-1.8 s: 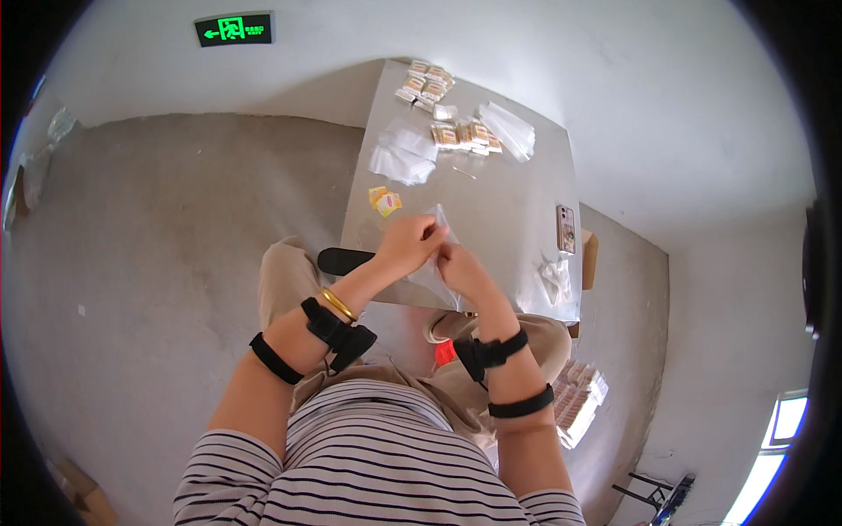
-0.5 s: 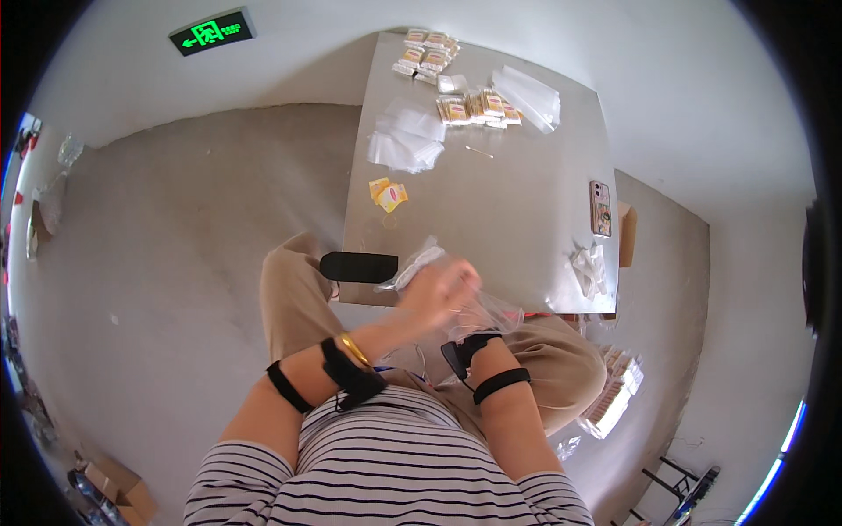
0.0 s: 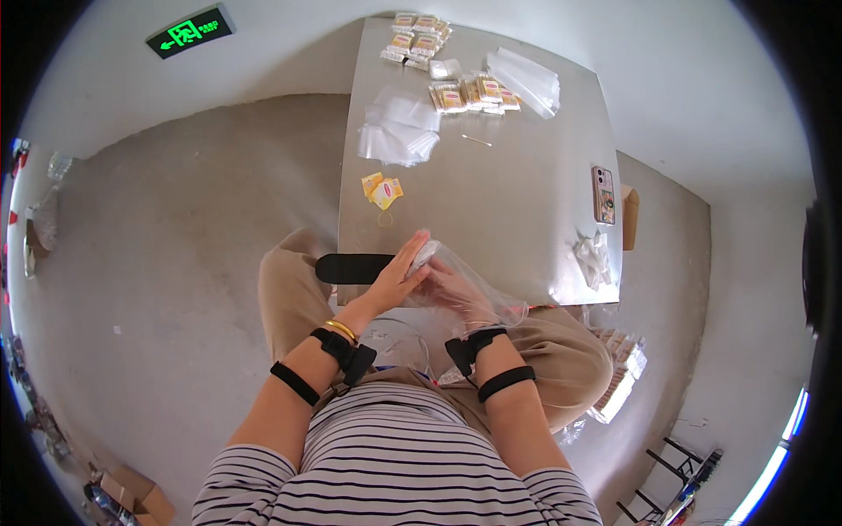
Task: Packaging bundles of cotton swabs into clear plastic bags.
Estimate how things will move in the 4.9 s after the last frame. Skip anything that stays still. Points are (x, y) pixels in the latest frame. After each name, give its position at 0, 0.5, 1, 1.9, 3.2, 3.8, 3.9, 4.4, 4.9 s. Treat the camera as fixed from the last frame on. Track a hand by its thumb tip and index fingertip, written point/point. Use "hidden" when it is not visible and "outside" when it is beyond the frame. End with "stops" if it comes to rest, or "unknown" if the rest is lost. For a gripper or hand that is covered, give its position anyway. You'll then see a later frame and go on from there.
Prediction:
clear plastic zip bag: (463, 285) (457, 280) (448, 272) hidden (455, 281) (450, 272) (449, 270) stops
bundle of cotton swab packets: (422, 259) (412, 255) (399, 248) hidden (403, 251) (401, 235) stops
bundle of cotton swab packets: (487, 89) (487, 89) (487, 89) (487, 89) (490, 98) (548, 302) (543, 307) (487, 303) (469, 282)
left hand: (427, 271)/(425, 236) (402, 249)/(412, 231) (394, 248)/(393, 224) unknown
right hand: (424, 262)/(409, 254) (414, 256)/(401, 245) (404, 250)/(395, 245) (497, 301)/(482, 302) (476, 113)/(504, 101) (555, 297)/(539, 281) (552, 304)/(536, 288) (494, 286)/(487, 275) (445, 296)/(441, 283)

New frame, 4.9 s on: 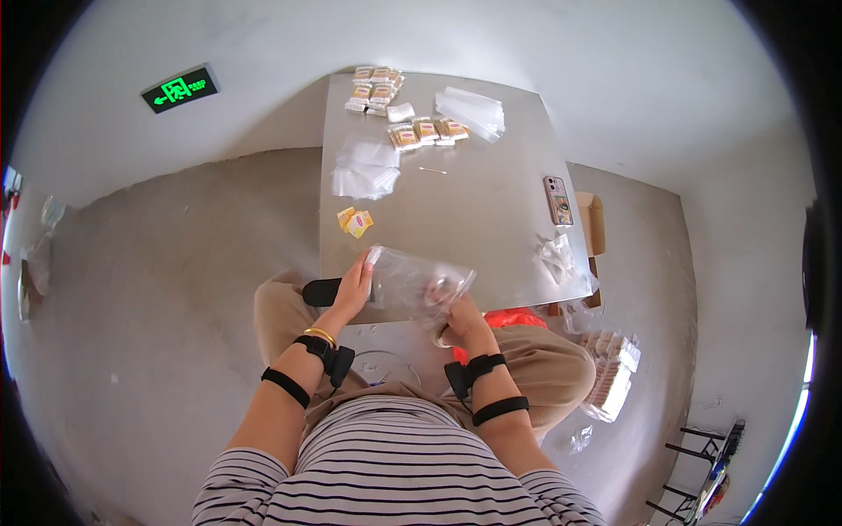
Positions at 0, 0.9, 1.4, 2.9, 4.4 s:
bundle of cotton swab packets: (441, 292) (383, 280) (383, 270) stops
left hand: (369, 265)/(368, 252) (364, 270)/(363, 255) (368, 266)/(366, 245) (392, 276)/(365, 234) (391, 276)/(392, 250)
right hand: (422, 310)/(417, 300) (380, 291)/(382, 263) (374, 282)/(384, 253) (381, 283)/(385, 274) (382, 295)/(378, 296)

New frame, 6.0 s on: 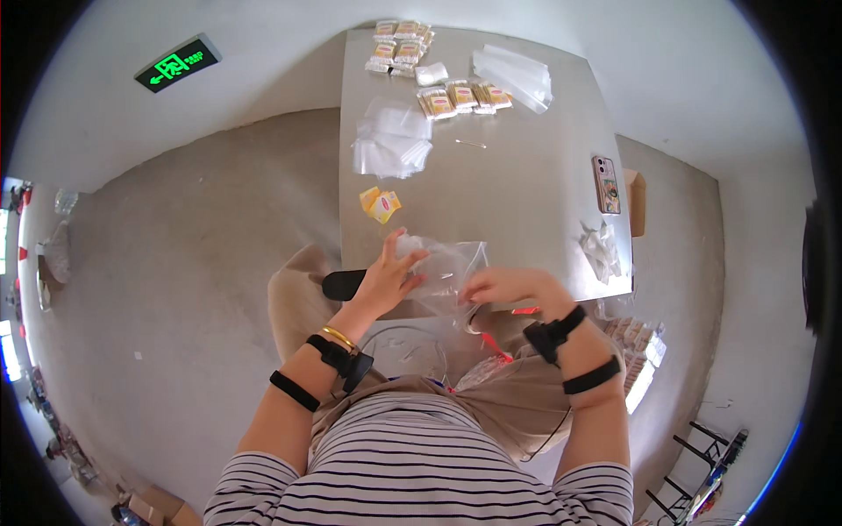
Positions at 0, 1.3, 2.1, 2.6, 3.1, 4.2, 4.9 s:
clear plastic zip bag: (441, 274) (452, 287) (448, 273) (447, 273) (439, 273) (435, 283) (437, 294)
bundle of cotton swab packets: (435, 103) (434, 99) (499, 302) (472, 292) (429, 290) (408, 287) (406, 279)
left hand: (424, 275)/(429, 254) (432, 293)/(433, 267) (428, 275)/(429, 253) (429, 271)/(428, 252) (426, 269)/(429, 254) (444, 358)/(429, 355) (447, 377)/(434, 373)
right hand: (470, 295)/(461, 295) (427, 116)/(452, 95) (498, 295)/(502, 280) (457, 294)/(471, 270) (423, 285)/(437, 266) (400, 294)/(406, 266) (398, 297)/(406, 268)

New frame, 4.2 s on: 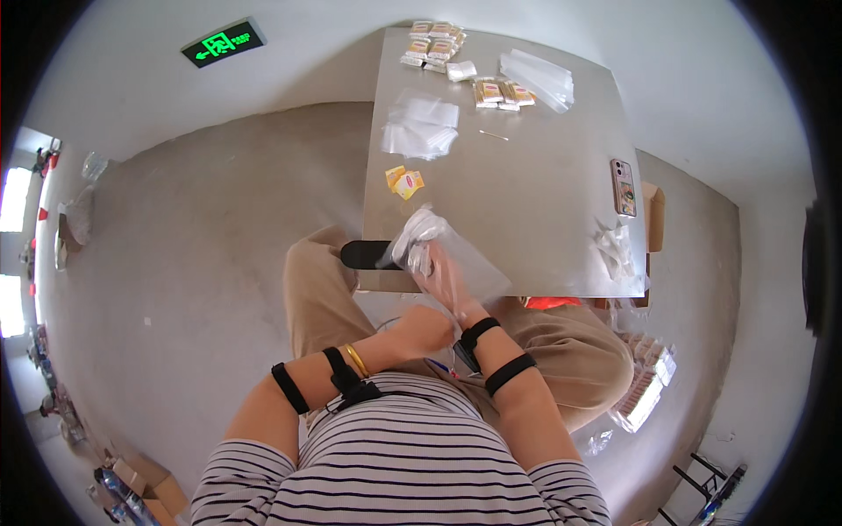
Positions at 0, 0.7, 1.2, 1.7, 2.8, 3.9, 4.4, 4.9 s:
clear plastic zip bag: (447, 260) (448, 270) (447, 273) (457, 275) (453, 263) (452, 254) (459, 253) (462, 251)
left hand: (449, 335)/(434, 333) (450, 355)/(438, 350) (461, 362)/(452, 353) (432, 267)/(413, 217) (410, 241)/(404, 223) (440, 272)/(444, 224) (437, 258)/(459, 235) (443, 259)/(464, 236)
right hand: (412, 270)/(420, 243) (410, 272)/(420, 244) (410, 271)/(421, 253) (421, 274)/(424, 261) (426, 272)/(436, 241) (429, 256)/(431, 247) (446, 257)/(439, 243) (547, 219)/(544, 223)

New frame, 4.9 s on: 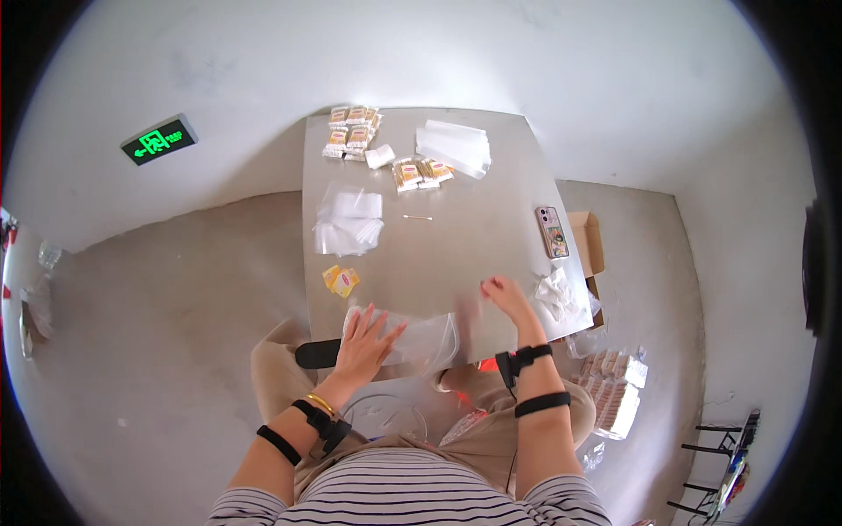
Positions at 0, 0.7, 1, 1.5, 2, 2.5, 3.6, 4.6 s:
clear plastic zip bag: (408, 337) (409, 350) (411, 355) (409, 341) (407, 343) (406, 340) (398, 342) (395, 337)
bundle of cotton swab packets: (434, 170) (435, 167) (437, 173) (480, 344) (429, 358) (401, 331) (386, 333) (375, 324)
left hand: (392, 348)/(407, 324) (397, 374)/(413, 345) (398, 373)/(414, 343) (394, 354)/(409, 330) (395, 350)/(410, 328) (395, 358)/(412, 338) (390, 363)/(407, 345) (379, 351)/(388, 319)
right hand: (484, 285)/(482, 289) (428, 179)/(445, 163) (433, 182)/(450, 169) (482, 351)/(476, 344) (422, 352)/(419, 350) (389, 343)/(385, 324) stops

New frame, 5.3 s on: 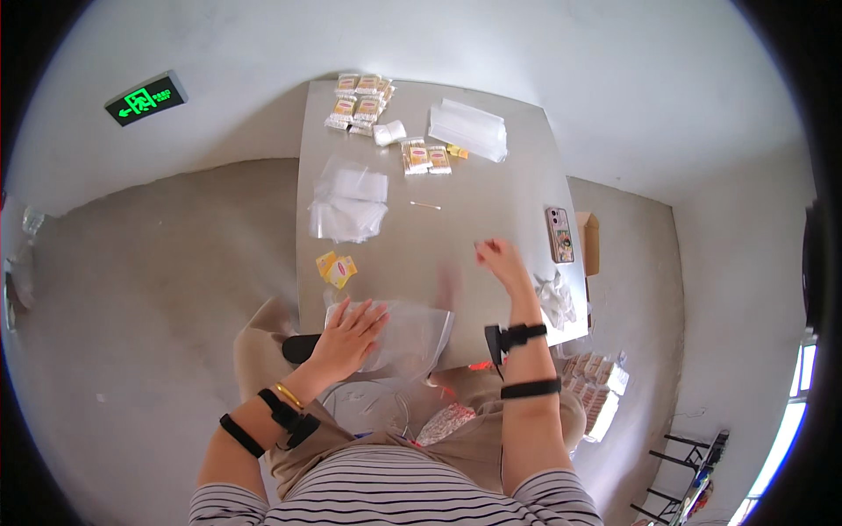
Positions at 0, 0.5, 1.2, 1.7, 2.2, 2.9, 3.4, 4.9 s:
clear plastic zip bag: (397, 337) (397, 342) (392, 341) (397, 337) (388, 330) (381, 332) (374, 339) (371, 344)
bundle of cotton swab packets: hidden hidden hidden hidden hidden hidden (338, 320) (324, 332)
bundle of cotton swab packets: hidden hidden hidden hidden hidden hidden (350, 321) (335, 335)
bundle of cotton swab packets: hidden hidden hidden hidden hidden hidden (362, 323) (346, 338)
bundle of cotton swab packets: (416, 156) (412, 155) (406, 169) (464, 350) (440, 343) (397, 344) (380, 349) (359, 351)
left hand: (374, 343)/(386, 315) (375, 355)/(386, 326) (377, 350)/(388, 322) (375, 339)/(386, 312) (373, 333)/(384, 310) (372, 335)/(382, 310) (375, 361)/(372, 338) (414, 404)/(404, 403)
right hand: (475, 247)/(477, 252) (400, 166)/(424, 150) (401, 180)/(427, 164) (461, 349)/(458, 341) (435, 331)/(427, 323) (381, 348)/(374, 332) (368, 360)/(365, 329) (358, 356)/(365, 337)

